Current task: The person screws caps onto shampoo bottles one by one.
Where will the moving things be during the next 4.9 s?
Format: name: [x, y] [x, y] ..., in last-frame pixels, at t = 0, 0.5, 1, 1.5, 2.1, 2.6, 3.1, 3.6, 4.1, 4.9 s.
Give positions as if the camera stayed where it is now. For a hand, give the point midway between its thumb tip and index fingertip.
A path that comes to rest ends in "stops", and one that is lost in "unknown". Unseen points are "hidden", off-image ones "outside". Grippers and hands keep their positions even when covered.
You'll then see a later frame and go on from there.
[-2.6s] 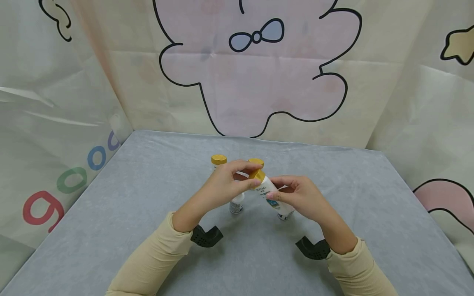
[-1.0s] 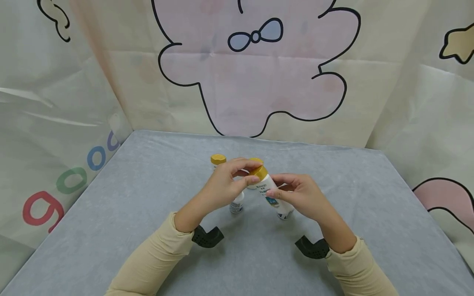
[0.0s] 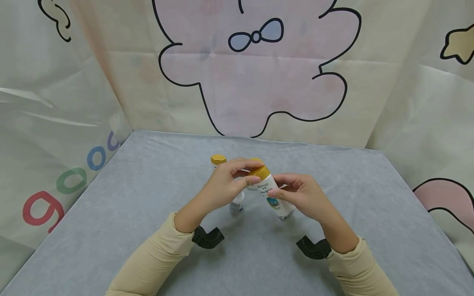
white shampoo bottle: [274, 196] [274, 196] [274, 195] [274, 198] [272, 199] [274, 189] [280, 179] [294, 169] [298, 174] [293, 180]
yellow bottle cap: [261, 173] [261, 173] [261, 171] [262, 173] [261, 175] [264, 167] [274, 156] [293, 149] [302, 158] [298, 167]
left hand: [265, 173] [264, 172] [265, 170] [264, 172] [263, 173] [265, 166] [275, 161] [294, 152] [305, 160] [300, 168]
right hand: [271, 187] [270, 187] [271, 187] [271, 188] [270, 189] [273, 180] [281, 169] [300, 158] [306, 166] [301, 175]

